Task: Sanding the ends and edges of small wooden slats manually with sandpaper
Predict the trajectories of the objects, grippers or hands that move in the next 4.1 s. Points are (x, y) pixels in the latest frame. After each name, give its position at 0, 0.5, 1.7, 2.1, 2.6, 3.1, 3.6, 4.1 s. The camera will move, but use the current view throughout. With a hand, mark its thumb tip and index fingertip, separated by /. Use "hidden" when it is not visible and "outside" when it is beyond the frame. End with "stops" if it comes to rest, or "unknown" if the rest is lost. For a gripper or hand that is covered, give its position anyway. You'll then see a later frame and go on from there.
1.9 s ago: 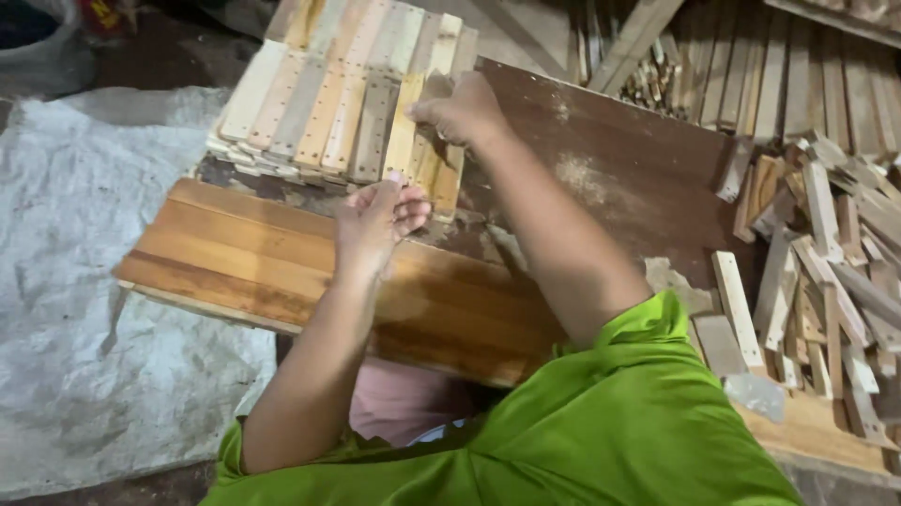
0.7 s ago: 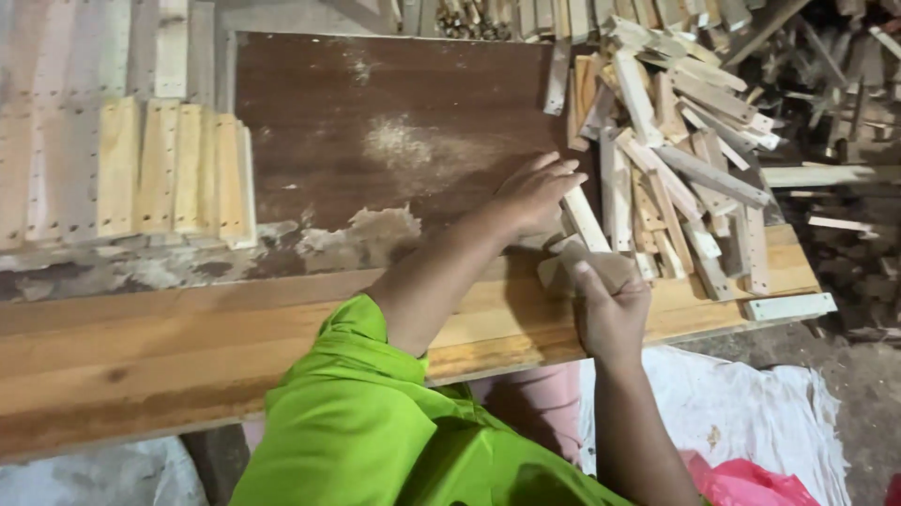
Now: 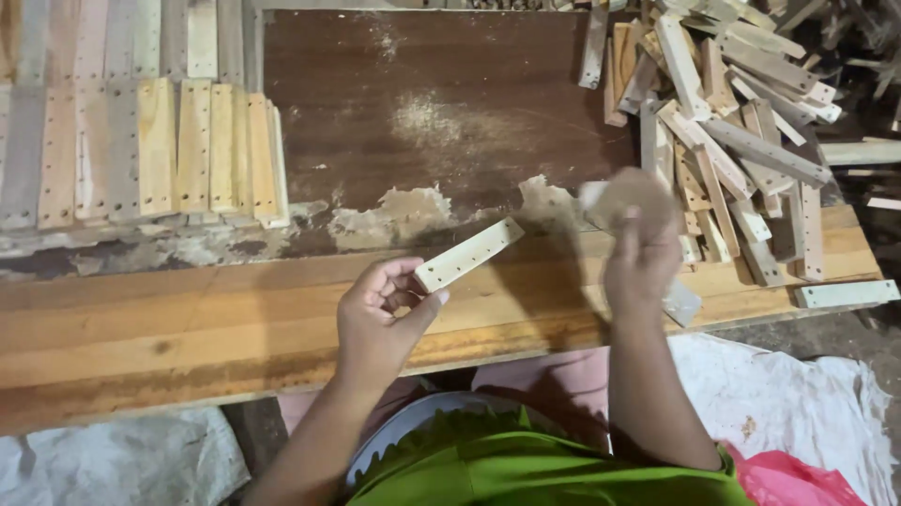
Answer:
folded piece of sandpaper: (626, 201) (494, 241) (495, 227) (487, 225) (498, 235) (494, 235) (441, 267) (476, 224)
pale cream wooden slat: (469, 254) (456, 275) (455, 276) (438, 266) (451, 292) (445, 279) (453, 283) (448, 287)
left hand: (443, 301)/(417, 260) (443, 317)/(392, 261) (443, 323)/(393, 264) (429, 303)/(400, 271) (439, 322)/(426, 312) stops
right hand: (626, 204)/(626, 199) (508, 262)/(488, 219) (506, 260)/(478, 218) (517, 247)/(495, 206) (510, 255)/(497, 245) (496, 269)/(496, 225) (473, 285)/(450, 251) (492, 247)/(480, 205)

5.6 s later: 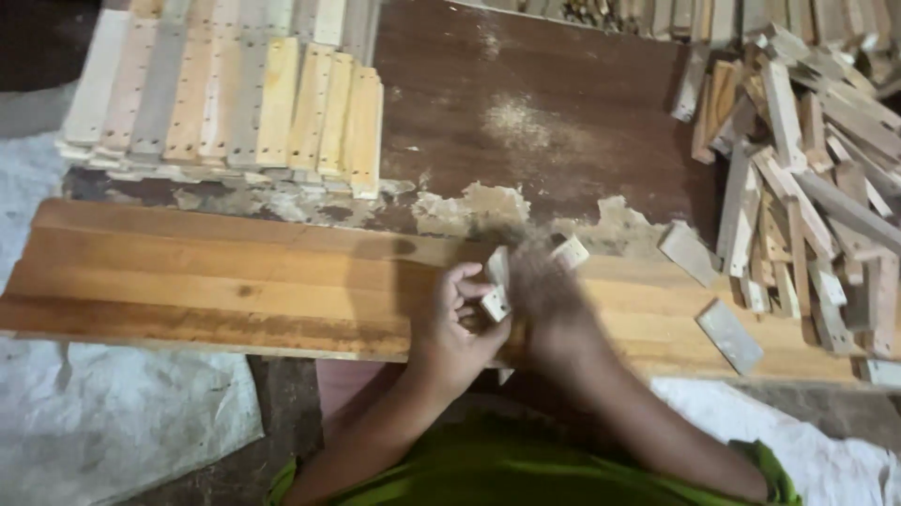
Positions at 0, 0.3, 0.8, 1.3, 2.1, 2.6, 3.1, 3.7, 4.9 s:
folded piece of sandpaper: (503, 270) (578, 248) (514, 292) (524, 279) (647, 257) (577, 250) (664, 255) (375, 58) (617, 266)
pale cream wooden slat: (535, 278) (534, 290) (542, 277) (538, 285) (546, 286) (540, 297) (509, 274) (335, 121) (314, 107)
left hand: (510, 323)/(474, 267) (514, 323)/(478, 267) (510, 323)/(481, 269) (507, 329)/(481, 273) (508, 316)/(496, 283) (510, 323)/(505, 313) (475, 294)/(459, 264) (328, 166)/(300, 153) (584, 279)/(562, 270)
right hand: (541, 301)/(527, 255) (573, 291)/(577, 240) (548, 328)/(528, 276) (554, 298)/(540, 266) (637, 257)/(642, 231) (570, 290)/(572, 246) (629, 268)/(627, 266) (349, 102)/(363, 76) (630, 302)/(656, 255)

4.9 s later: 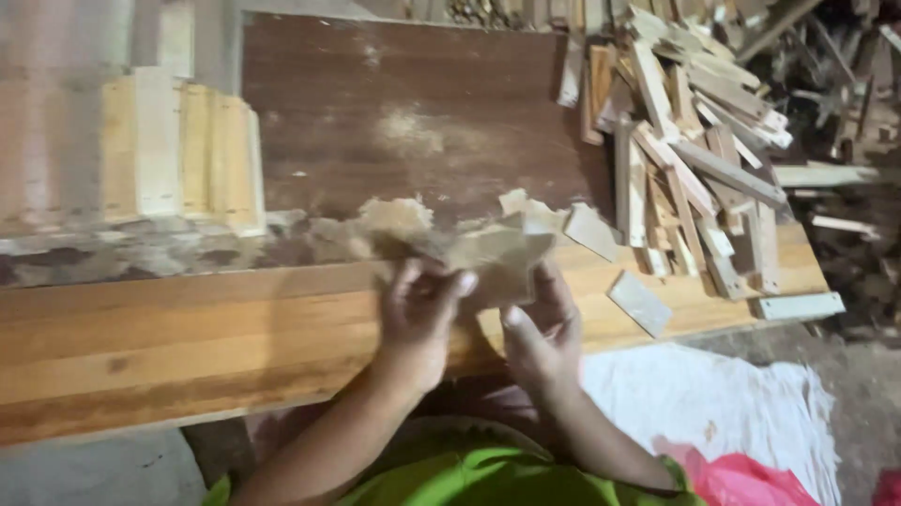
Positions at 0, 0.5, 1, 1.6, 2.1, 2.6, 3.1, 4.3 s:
folded piece of sandpaper: (500, 263) (681, 262) (683, 259) (479, 266) (439, 265) (389, 329) (405, 277) (444, 238)
light beige wooden slat: (636, 194) (641, 193) (611, 164) (430, 306) (431, 300) (424, 287) (415, 292) (408, 296)
left hand: (476, 280)/(456, 273) (641, 224)/(617, 192) (601, 198)/(586, 183) (431, 329)/(415, 293) (433, 336)/(421, 309) (407, 325)/(407, 301) (411, 341)/(394, 287) (413, 323)/(398, 293)
right hand: (511, 297)/(528, 247) (676, 259)/(697, 251) (672, 258)/(709, 248) (498, 288)/(481, 252) (467, 315)/(448, 277) (445, 363)/(403, 310) (451, 319)/(417, 284) (473, 268)/(444, 236)

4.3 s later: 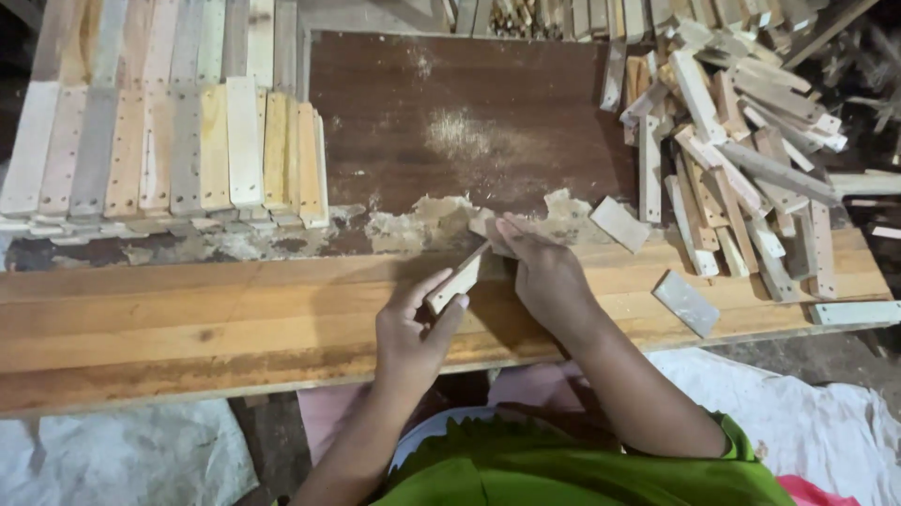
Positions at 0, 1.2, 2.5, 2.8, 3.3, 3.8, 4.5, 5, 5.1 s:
folded piece of sandpaper: (490, 229) (506, 259) (425, 318) (485, 228) (441, 303) (457, 273) (275, 80) outside outside
light beige wooden slat: (459, 278) (482, 302) (478, 275) (469, 276) (493, 270) (482, 285) (245, 145) (97, 5) (100, 17)
left hand: (462, 306)/(447, 278) (476, 319)/(474, 291) (456, 317)/(457, 302) (466, 314)/(445, 280) (459, 322)/(452, 312) (455, 331)/(452, 310) (256, 160)/(228, 154) (39, 25)/(81, 53) (45, 13)/(94, 45)
right hand: (517, 258)/(490, 227) (531, 270)/(507, 242) (474, 345)/(443, 294) (506, 262)/(493, 224) (494, 322)/(462, 282) (491, 308)/(471, 262) (258, 85)/(281, 84) outside outside

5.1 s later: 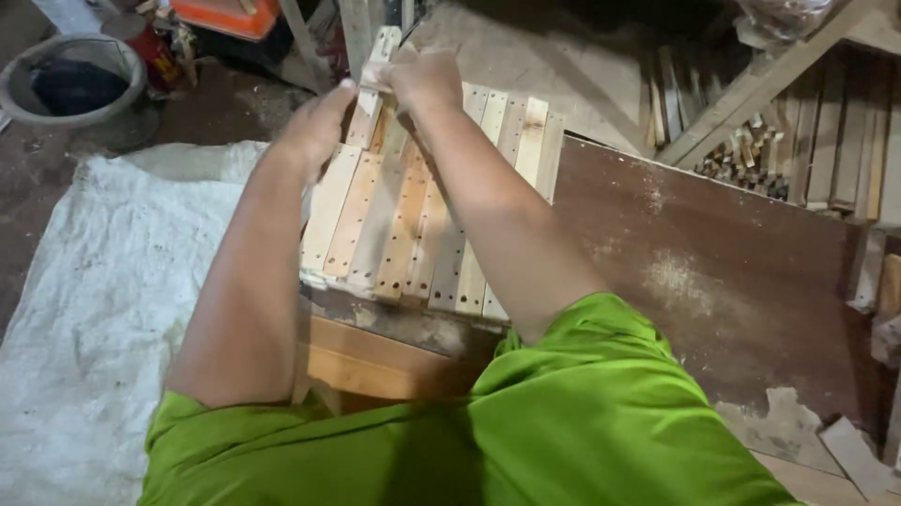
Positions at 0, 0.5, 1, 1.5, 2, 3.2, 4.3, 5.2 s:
folded piece of sandpaper: (394, 67) (433, 33) (785, 475) outside outside (647, 464) (686, 413) (688, 410)
grey-brown wooden slat: (898, 405) (898, 405) (898, 405) (898, 405) (882, 409) (687, 460) (660, 465) (670, 462)
left hand: (340, 84)/(354, 107) (375, 118)/(353, 91) (355, 114)/(334, 96) (758, 368)/(741, 359) (858, 410)/(842, 373) (643, 497)/(641, 450) outside/(628, 447) (659, 500)/(640, 446)
right hand: (386, 71)/(406, 69) (437, 41)/(448, 27) (780, 460)/(778, 463) (886, 504)/outside outside outside/(648, 461) (704, 460)/(680, 413) (718, 448)/(693, 398)

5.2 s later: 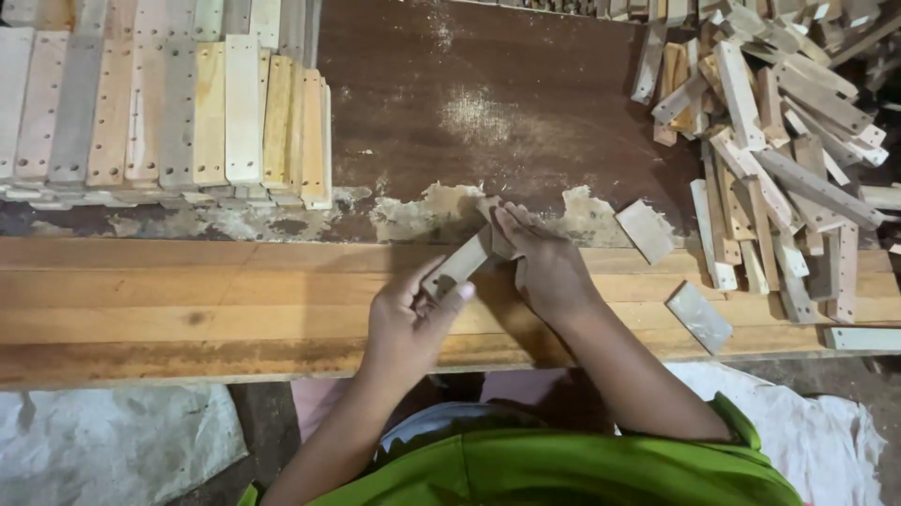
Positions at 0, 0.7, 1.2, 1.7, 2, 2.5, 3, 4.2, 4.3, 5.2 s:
folded piece of sandpaper: (498, 225) (534, 231) (510, 242) (484, 258) (517, 235) (446, 309) (462, 287) (515, 230) (523, 231) (515, 230)
grey-brown wooden slat: (462, 261) (489, 285) (474, 287) (492, 275) (482, 285) (502, 264) (499, 269) (478, 279) (480, 273) (483, 292)
left hand: (459, 297)/(444, 260) (474, 310)/(466, 286) (471, 305)/(467, 287) (464, 308)/(463, 292) (476, 312)/(468, 286) (459, 315)/(397, 245) (469, 323)/(396, 257) (465, 316)/(453, 285) (465, 314)/(453, 282) (460, 320)/(456, 297)
right hand: (528, 250)/(500, 213) (549, 265)/(529, 225) (531, 275)/(504, 244) (510, 296)/(488, 257) (542, 261)/(521, 226) (480, 333)/(451, 304) (492, 326)/(471, 283) (541, 255)/(524, 221) (545, 270)/(522, 231) (551, 250)/(524, 216)

